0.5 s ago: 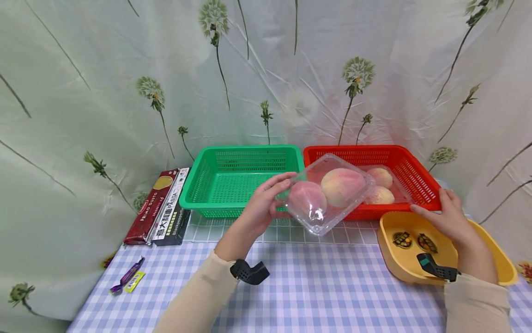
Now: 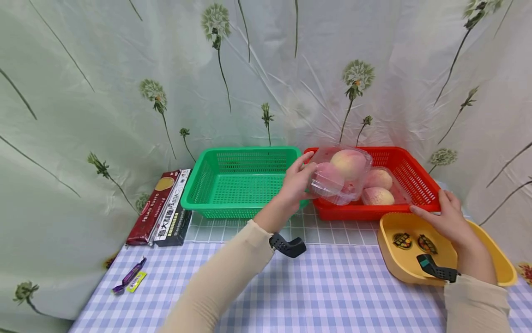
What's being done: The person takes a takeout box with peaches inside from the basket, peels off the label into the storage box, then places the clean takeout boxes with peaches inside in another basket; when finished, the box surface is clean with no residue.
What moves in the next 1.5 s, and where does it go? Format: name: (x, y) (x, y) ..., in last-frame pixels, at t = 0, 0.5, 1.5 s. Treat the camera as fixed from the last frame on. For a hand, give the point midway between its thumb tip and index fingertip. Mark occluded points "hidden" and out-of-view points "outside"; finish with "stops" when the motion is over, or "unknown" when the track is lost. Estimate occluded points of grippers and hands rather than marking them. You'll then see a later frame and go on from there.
clear plastic box with two peaches: (339, 175) (347, 176) (346, 186)
left hand: (314, 158) (330, 159) (341, 182)

